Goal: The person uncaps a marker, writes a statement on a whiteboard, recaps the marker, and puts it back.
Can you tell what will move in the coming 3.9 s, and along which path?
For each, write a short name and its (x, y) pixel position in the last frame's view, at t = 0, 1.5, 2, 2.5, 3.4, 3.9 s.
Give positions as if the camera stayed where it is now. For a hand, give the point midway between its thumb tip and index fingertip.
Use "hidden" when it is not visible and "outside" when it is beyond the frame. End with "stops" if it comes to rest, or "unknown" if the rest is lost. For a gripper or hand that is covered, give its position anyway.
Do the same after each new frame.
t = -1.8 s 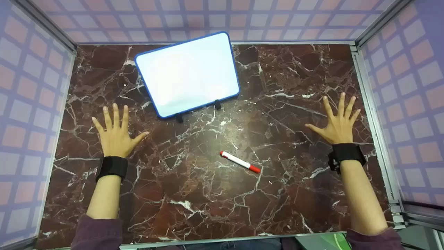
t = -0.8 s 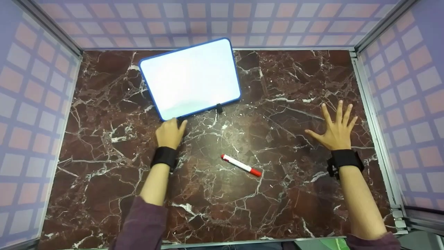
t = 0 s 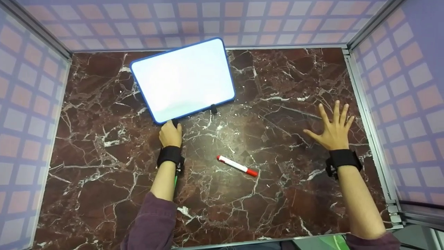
blue-framed whiteboard: (184, 81) (225, 100) (233, 112) (236, 120) stops
left hand: (174, 121) (203, 140) (209, 151) (210, 158) (239, 163) (238, 164)

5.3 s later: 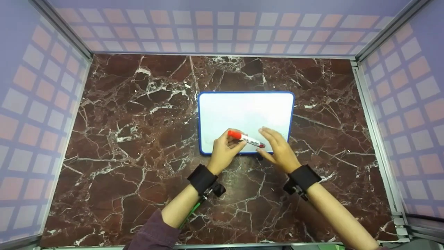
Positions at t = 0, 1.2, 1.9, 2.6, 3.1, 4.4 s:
white and red marker: (250, 141) (249, 149) (251, 154) (250, 153) (253, 146) (270, 138)
red marker cap: (234, 135) (235, 149) (237, 154) (224, 146) (215, 140) (130, 142)
left hand: (242, 136) (235, 147) (235, 155) (232, 155) (212, 142) (128, 139)
right hand: (257, 137) (251, 148) (250, 154) (250, 154) (255, 144) (270, 137)

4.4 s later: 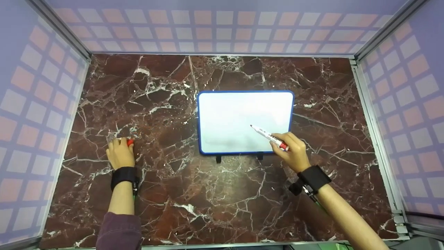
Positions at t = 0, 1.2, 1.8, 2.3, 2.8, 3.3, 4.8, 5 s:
white and red marker: (270, 138) (267, 126) (245, 125) (235, 125) (229, 120) (225, 122) (226, 130) (225, 130)
left hand: (128, 139) (179, 116) (196, 120) stops
right hand: (269, 136) (266, 122) (240, 120) (226, 118) (219, 115) (215, 116) (216, 124) (215, 123)

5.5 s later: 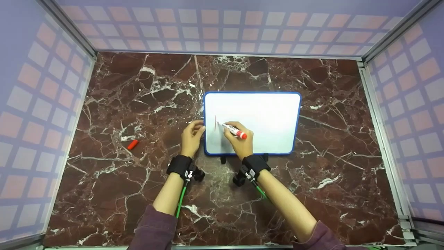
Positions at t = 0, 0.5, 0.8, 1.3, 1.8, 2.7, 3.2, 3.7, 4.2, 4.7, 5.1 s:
white and red marker: (232, 130) (239, 130) (239, 126) (237, 126) (238, 132) (240, 133) (240, 134) (244, 133) (241, 131) (239, 135) (239, 137)
right hand: (223, 123) (229, 123) (229, 119) (228, 119) (228, 125) (231, 127) (231, 127) (235, 125) (232, 124) (230, 128) (230, 131)

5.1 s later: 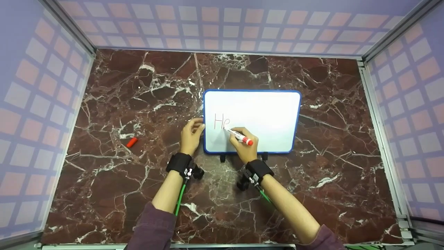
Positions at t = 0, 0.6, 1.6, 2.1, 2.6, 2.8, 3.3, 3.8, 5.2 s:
white and red marker: (239, 135) (242, 136) (249, 126) (247, 124) (246, 130) (246, 131) (245, 138) (246, 136) (251, 128)
right hand: (230, 129) (234, 129) (240, 119) (239, 117) (238, 121) (237, 124) (236, 130) (238, 129) (243, 119)

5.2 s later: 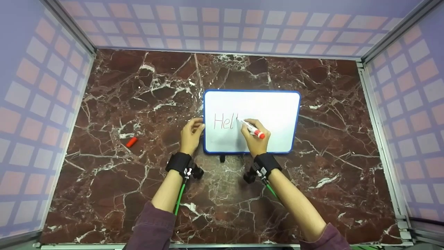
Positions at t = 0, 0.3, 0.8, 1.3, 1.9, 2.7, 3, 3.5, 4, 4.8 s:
white and red marker: (251, 128) (250, 131) (250, 135) (251, 135) (255, 135) (254, 135) (254, 131) (258, 131) (260, 134) (256, 137)
right hand: (243, 120) (241, 124) (242, 128) (242, 129) (247, 128) (245, 128) (246, 125) (250, 123) (250, 126) (247, 130)

